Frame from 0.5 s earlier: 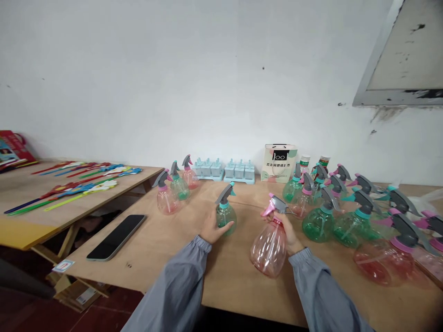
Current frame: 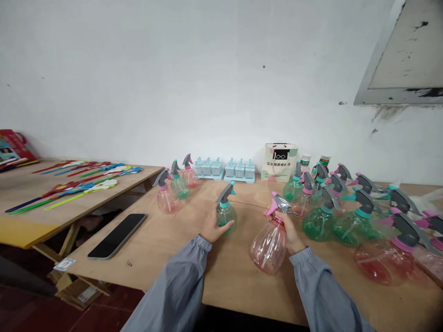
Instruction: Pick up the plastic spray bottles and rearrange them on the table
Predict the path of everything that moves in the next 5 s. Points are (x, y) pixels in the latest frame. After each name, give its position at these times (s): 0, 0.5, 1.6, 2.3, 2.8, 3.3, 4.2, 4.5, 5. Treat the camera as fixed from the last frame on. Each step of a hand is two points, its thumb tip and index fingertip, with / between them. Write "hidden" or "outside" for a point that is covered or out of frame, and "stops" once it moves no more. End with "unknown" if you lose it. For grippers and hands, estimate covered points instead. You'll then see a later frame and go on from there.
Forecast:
pink spray bottle: (270, 240) (277, 234) (343, 248) stops
green spray bottle: (226, 213) (226, 213) (228, 213) (253, 227) (262, 236) (265, 243) (267, 245) (263, 242) (264, 241)
pink spray bottle: (167, 196) (167, 196) (167, 196) (167, 196) (180, 197) (201, 204) (215, 210) stops
left hand: (232, 221)/(222, 201) (232, 221)/(222, 202) (233, 223)/(224, 203) (179, 195)/(155, 193) (187, 202)/(166, 197) (211, 214)/(199, 200) (220, 222)/(212, 203) stops
right hand: (273, 211)/(268, 212) (278, 211)/(275, 212) (318, 261)/(326, 256) (246, 212)/(252, 197) (265, 208)/(256, 205) (264, 212)/(255, 210) (268, 213)/(261, 210) stops

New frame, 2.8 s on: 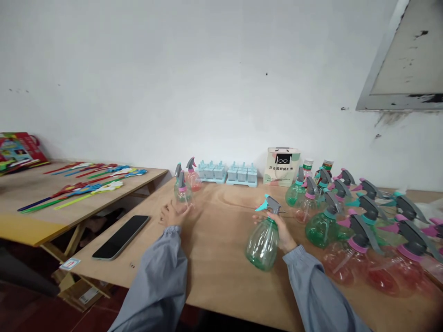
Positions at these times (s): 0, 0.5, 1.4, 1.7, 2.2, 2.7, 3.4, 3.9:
green spray bottle: (264, 240) (266, 247) (269, 250) (265, 246) (266, 245) (273, 222) (271, 209) (277, 190)
pink spray bottle: (183, 199) (203, 207) (217, 212) stops
left hand: (190, 204)/(169, 199) (212, 216)/(202, 202) (222, 225)/(214, 206) (222, 225)/(214, 207) stops
right hand: (266, 211)/(258, 208) (266, 215)/(257, 213) (270, 217)/(263, 214) (268, 216)/(260, 213) (270, 214)/(262, 214) (270, 206)/(271, 204) (263, 219)/(280, 210) (268, 193)/(283, 191)

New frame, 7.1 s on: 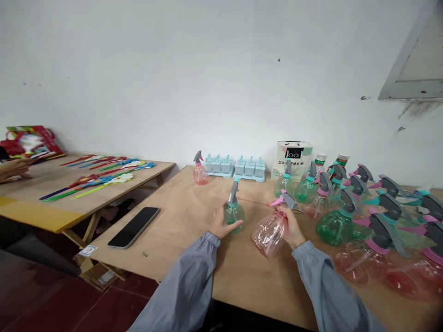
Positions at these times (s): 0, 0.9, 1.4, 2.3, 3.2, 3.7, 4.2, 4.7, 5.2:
pink spray bottle: hidden (273, 227) (291, 215) (295, 201) (293, 197) stops
green spray bottle: (233, 212) (233, 212) (234, 213) (234, 213) (262, 234) (268, 234) (269, 234) (273, 238) (271, 238)
pink spray bottle: (200, 172) (200, 172) (200, 172) (200, 172) (200, 172) (208, 183) (216, 196) (229, 212) (229, 214)

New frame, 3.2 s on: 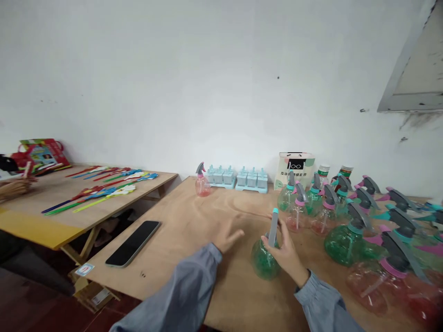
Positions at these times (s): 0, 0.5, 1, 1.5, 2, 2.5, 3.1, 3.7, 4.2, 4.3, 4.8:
green spray bottle: (267, 253) (273, 253) (275, 253) (279, 257) (277, 256) (277, 261) (279, 259) (312, 254) (312, 247) stops
pink spray bottle: (202, 184) (210, 196) (218, 210) (232, 228) (231, 230) (232, 230) (232, 230) (233, 230) (235, 232) (234, 231) (237, 242)
right hand: (262, 235)/(271, 214) (267, 237)/(270, 216) (270, 232)/(269, 221) (282, 225)/(278, 223) (284, 223)/(280, 227) (285, 224)/(278, 228) (284, 228)/(278, 229) (301, 229)/(297, 221) (305, 222)/(308, 215) (305, 223)/(309, 216) (307, 230)/(307, 223)

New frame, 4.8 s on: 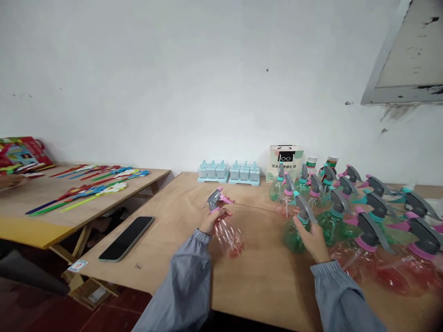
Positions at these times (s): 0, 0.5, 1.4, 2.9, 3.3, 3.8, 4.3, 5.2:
green spray bottle: (297, 230) (294, 230) (293, 230) (294, 230) (289, 231) (284, 230) (264, 228) (240, 237)
pink spray bottle: (227, 230) (230, 231) (234, 231) (222, 222) (189, 189) (191, 184) (194, 179) (194, 179)
left hand: (225, 208)/(228, 202) (228, 212)/(229, 205) (231, 212)/(233, 206) (229, 222)/(216, 205) (195, 191)/(185, 186) unknown
right hand: (294, 217)/(294, 211) (290, 218)/(290, 214) (291, 218)/(290, 214) (290, 218)/(289, 216) (286, 222)/(290, 214) (282, 224)/(285, 216) (264, 231)/(269, 212) (275, 210)/(294, 198)

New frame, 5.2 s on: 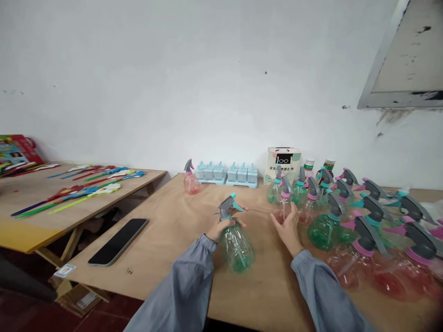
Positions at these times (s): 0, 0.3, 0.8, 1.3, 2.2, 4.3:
pink spray bottle: (284, 206) (284, 205) (283, 207) (284, 221) (282, 223) (279, 226)
green spray bottle: (236, 242) (236, 247) (237, 238) (236, 244) (225, 233) (179, 191)
left hand: (236, 222)/(243, 211) (234, 224)/(240, 217) (231, 217)/(236, 209) (234, 225)/(236, 216) (232, 215)/(234, 206) (182, 195)/(168, 187)
right hand: (272, 214)/(292, 201) (273, 210)/(292, 199) (273, 213)/(292, 202) (273, 230)/(293, 212) (273, 232)/(292, 214) (269, 235)/(285, 218)

